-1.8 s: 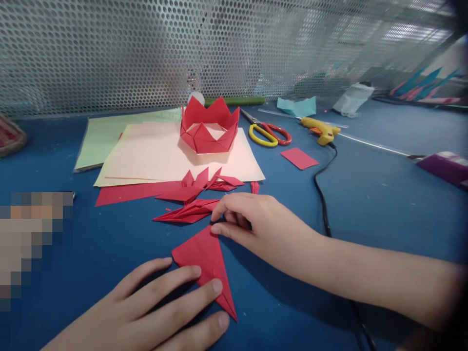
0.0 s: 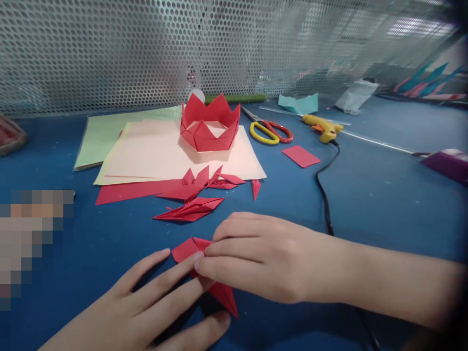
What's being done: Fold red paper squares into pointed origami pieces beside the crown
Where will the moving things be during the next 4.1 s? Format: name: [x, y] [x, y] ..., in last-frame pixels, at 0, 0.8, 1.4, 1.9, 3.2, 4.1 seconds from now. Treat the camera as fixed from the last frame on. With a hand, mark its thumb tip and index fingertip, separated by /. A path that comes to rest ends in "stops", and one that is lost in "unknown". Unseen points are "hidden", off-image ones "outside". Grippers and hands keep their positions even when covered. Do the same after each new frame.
partly folded red origami paper: [208, 269] [208, 270] [209, 271] [210, 271] [197, 258] [196, 258]
left hand: [195, 331]/[226, 319] [193, 336]/[227, 319] [196, 333]/[230, 318] [161, 306]/[209, 291] [150, 311]/[191, 264] [176, 323]/[185, 277]
right hand: [217, 261]/[210, 274] [219, 245]/[209, 256] [217, 256]/[209, 269] [219, 247]/[211, 264] [216, 242]/[207, 249] [207, 278]/[210, 275]

